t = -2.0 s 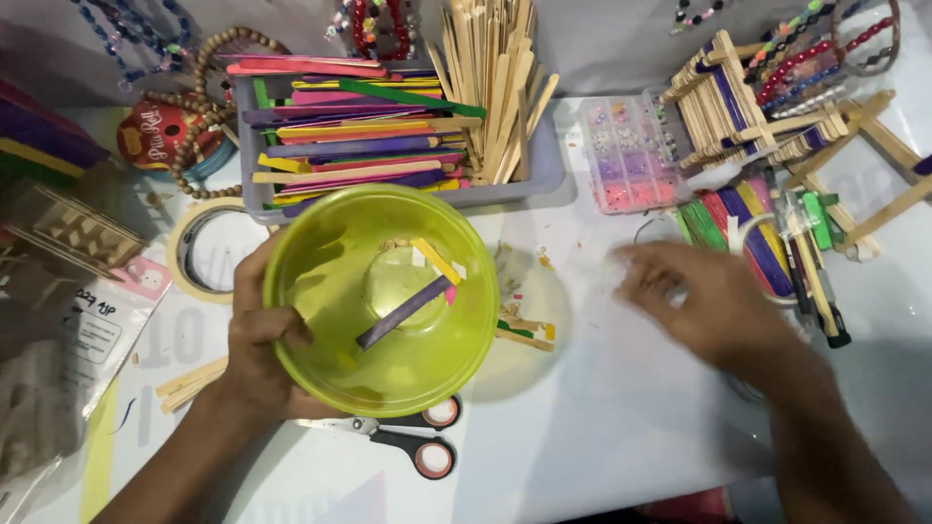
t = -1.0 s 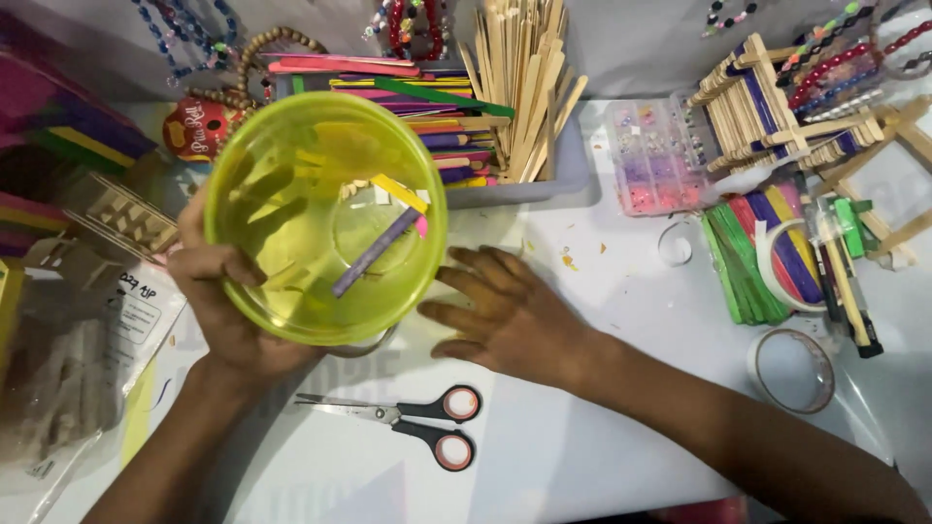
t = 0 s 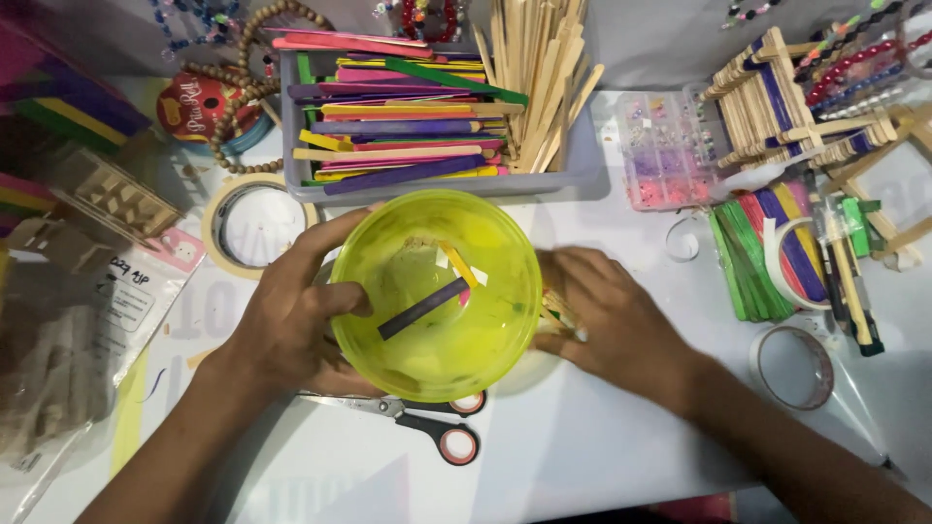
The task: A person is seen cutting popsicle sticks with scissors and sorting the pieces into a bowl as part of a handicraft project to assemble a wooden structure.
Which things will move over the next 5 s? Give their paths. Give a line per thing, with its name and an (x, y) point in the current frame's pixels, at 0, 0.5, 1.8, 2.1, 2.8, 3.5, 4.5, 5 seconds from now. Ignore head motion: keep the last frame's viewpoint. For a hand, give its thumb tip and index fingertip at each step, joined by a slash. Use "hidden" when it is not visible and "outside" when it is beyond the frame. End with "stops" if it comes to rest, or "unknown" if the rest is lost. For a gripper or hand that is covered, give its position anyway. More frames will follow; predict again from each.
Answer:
green plastic bowl: (435, 295) (457, 312) (435, 267) (437, 270) (419, 252) (426, 256) (416, 239) (422, 250)
short green stick piece: (558, 316) hidden (426, 252) stops
pile of small wood scraps: hidden hidden hidden hidden (559, 309) (511, 315) stops
left hand: (400, 388)/(364, 296) (425, 396)/(388, 311) (413, 356)/(356, 284) (416, 357)/(359, 284) (398, 346)/(336, 273) (401, 349)/(352, 275) (409, 336)/(341, 268) (409, 347)/(347, 275)
right hand: (528, 346)/(542, 263) (563, 292)/(561, 300) (504, 326)/(519, 255) (533, 325)/(521, 310) (547, 312)/(541, 265) (595, 284)/(580, 280) (512, 350)/(536, 268) (485, 323)/(481, 307)

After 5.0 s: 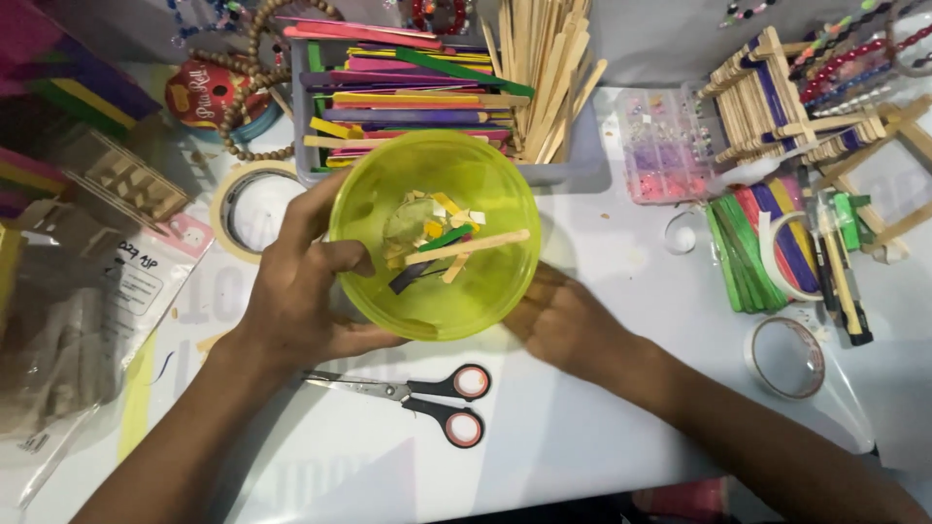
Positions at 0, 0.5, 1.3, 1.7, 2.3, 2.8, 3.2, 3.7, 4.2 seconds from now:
green plastic bowl: (435, 234) (443, 244) (419, 225) (273, 176) (288, 174) (404, 239) (429, 258) (448, 279) (476, 283)
plain wooden popsicle stick: (467, 246) (467, 246) (559, 101) (498, 74) stops
left hand: (421, 329)/(363, 257) (424, 334)/(378, 266) (411, 315)/(355, 246) (271, 245)/(197, 211) (352, 313)/(177, 188) (384, 342)/(329, 232) (404, 354)/(355, 250) (415, 368)/(383, 270) (447, 367)/(419, 276)
right hand: (491, 311)/(487, 295) (543, 274)/(535, 266) (593, 144)/(593, 113) (494, 274)/(481, 227) (582, 328)/(566, 254) (525, 299)/(522, 263) (573, 297)/(536, 292) (562, 294)/(555, 298) (614, 264)/(609, 258)

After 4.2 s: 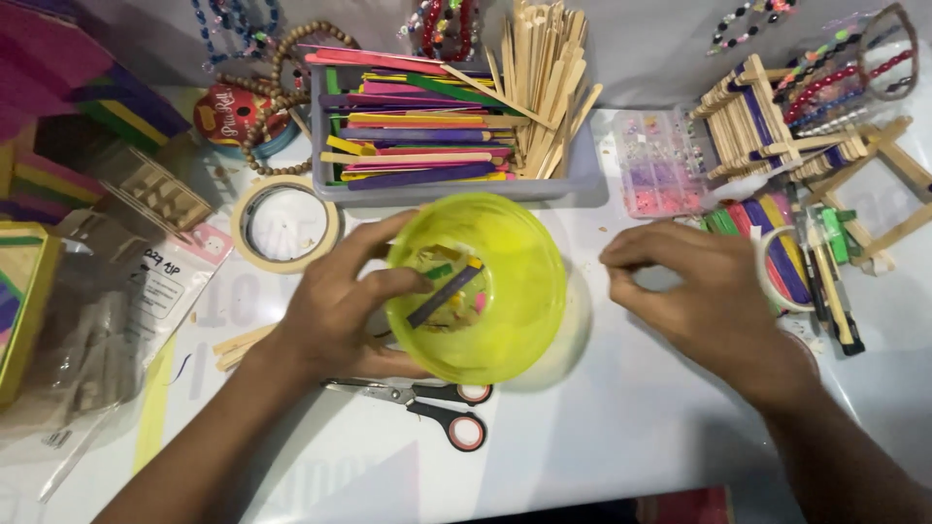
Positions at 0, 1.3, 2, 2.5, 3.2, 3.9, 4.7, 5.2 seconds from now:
green plastic bowl: (476, 288) (664, 204) (672, 109) (665, 123) stops
black and red scissors: (414, 397) (414, 397) (414, 397) (414, 397) (467, 381) (638, 358) (648, 270) (536, 352)
thin brown tape roll: (379, 299) (379, 299) (379, 299) (379, 299) (379, 299) (485, 294) (391, 253) (385, 259)
trimmed wooden stick: (242, 339) hidden hidden (317, 314) (330, 328) (454, 328) (406, 314) (406, 314)
left hand: (449, 369)/(424, 282) (436, 252)/(412, 159) (382, 286)/(370, 215) (307, 283)/(290, 288) (310, 346)/(305, 330) (423, 332)/(411, 319) (394, 295)/(390, 292) (496, 340)/(507, 334)
right hand: (608, 272)/(603, 267) (655, 273)/(637, 264) (659, 172)/(662, 153) (706, 222)/(695, 223) (505, 421)/(499, 415) (686, 394)/(662, 357) (665, 329)/(648, 282) (576, 347)/(569, 356)

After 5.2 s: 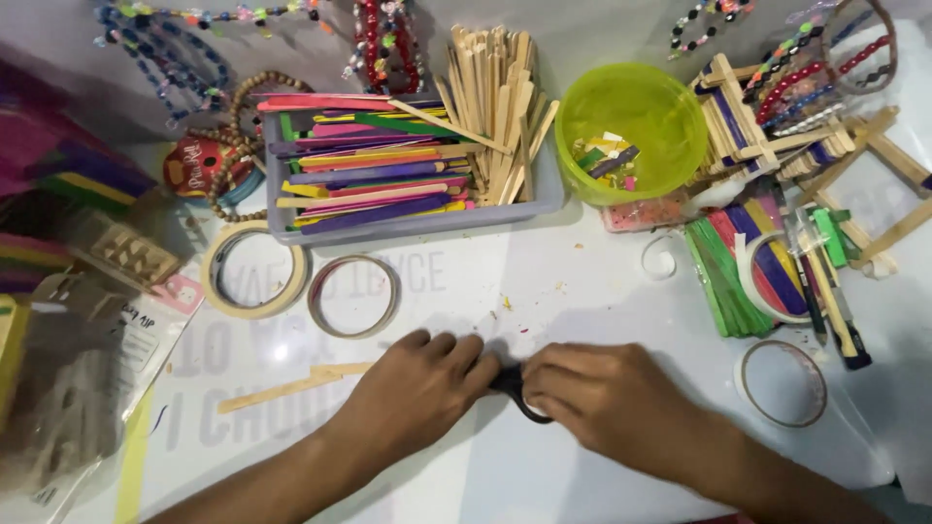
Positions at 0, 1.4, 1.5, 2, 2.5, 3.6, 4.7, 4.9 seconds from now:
black and red scissors: (510, 381) (493, 439) (494, 440) (490, 434) (490, 436) (486, 439) stops
left hand: (469, 370)/(480, 363) (505, 464)/(516, 425) (506, 465)/(518, 426) (506, 463)/(519, 421) (505, 466)/(518, 424) (494, 461)/(517, 428) stops
right hand: (542, 378)/(537, 388) (506, 349)/(513, 280) (494, 335)/(478, 289) (578, 354)/(605, 280) (521, 307)/(515, 261) (528, 339)/(510, 306) (538, 330)/(530, 325) (544, 325)/(535, 328)

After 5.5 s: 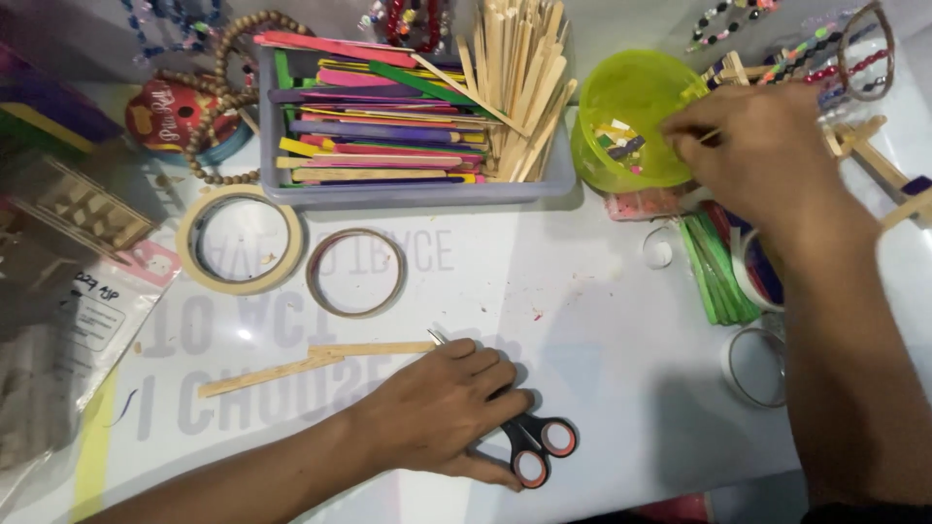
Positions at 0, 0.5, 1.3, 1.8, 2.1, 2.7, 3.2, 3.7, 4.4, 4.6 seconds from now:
black and red scissors: (504, 412) (503, 408) (512, 399) (515, 391) (554, 375) (579, 278) (554, 302) (559, 305) (556, 308) (557, 314)
plain wooden popsicle stick: hidden hidden (614, 62) (499, 236) (482, 237) (505, 249) (514, 255) (532, 263) (536, 268) (540, 278)
left hand: (527, 487)/(520, 400) (525, 471)/(521, 398) (454, 306)/(429, 265) (492, 257)/(483, 242) (487, 237)/(477, 260) (503, 256)/(522, 259) (509, 264)/(522, 272) (526, 268)/(534, 288) (529, 273)/(542, 290) (532, 284)/(544, 298)
right hand: (693, 137)/(668, 116) (620, 72)/(634, 101) (685, 33)/(700, 35) (531, 433)/(526, 375) (586, 414)/(561, 379) (563, 352)/(552, 283) (565, 381)/(534, 313) (573, 383)/(541, 334) (546, 399)/(543, 336) (549, 402)/(537, 321)

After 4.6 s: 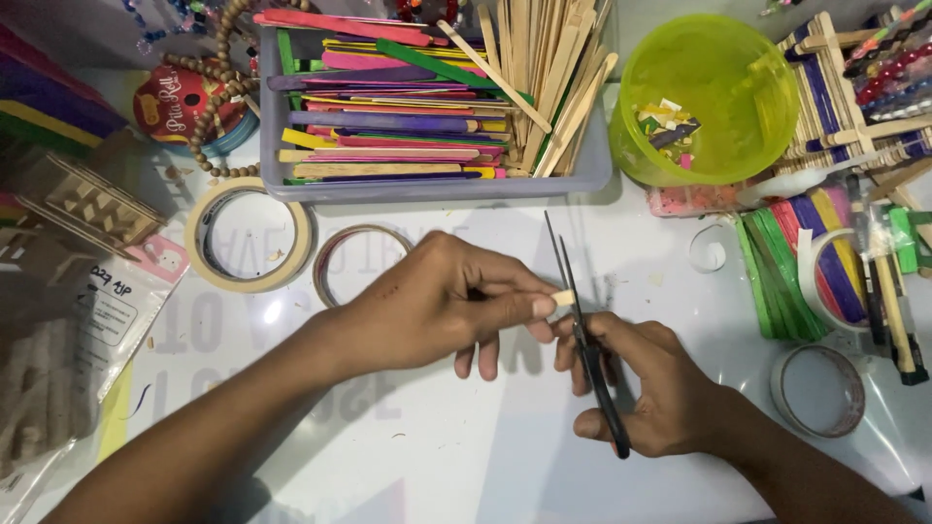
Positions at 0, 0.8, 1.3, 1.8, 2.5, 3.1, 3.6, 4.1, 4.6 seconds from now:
green plastic bowl: (705, 102) (705, 102) (705, 102) (705, 102) (705, 102) (705, 102) (700, 96) (557, 238) (513, 278)
black and red scissors: (581, 330) (600, 330) (603, 309) (571, 335) (592, 347) stops
plain wooden popsicle stick: (559, 300) (557, 314) (486, 327) (497, 337) (469, 316) (458, 310) hidden hidden hidden
left hand: (549, 308)/(563, 322) (549, 325)/(570, 326) (531, 282)/(548, 264) (536, 300)/(535, 277) (515, 282)/(516, 268) (493, 280)/(494, 265) (509, 304)/(525, 283) (512, 337)/(489, 266) (470, 362)/(447, 308)
right hand: (567, 428)/(559, 335) (584, 428)/(580, 341) (621, 372)/(623, 334) (621, 354)/(598, 332) (585, 218)/(595, 212) (618, 203)/(613, 126) (681, 186)/(717, 148) (668, 322)/(701, 248) (620, 137)/(599, 132)

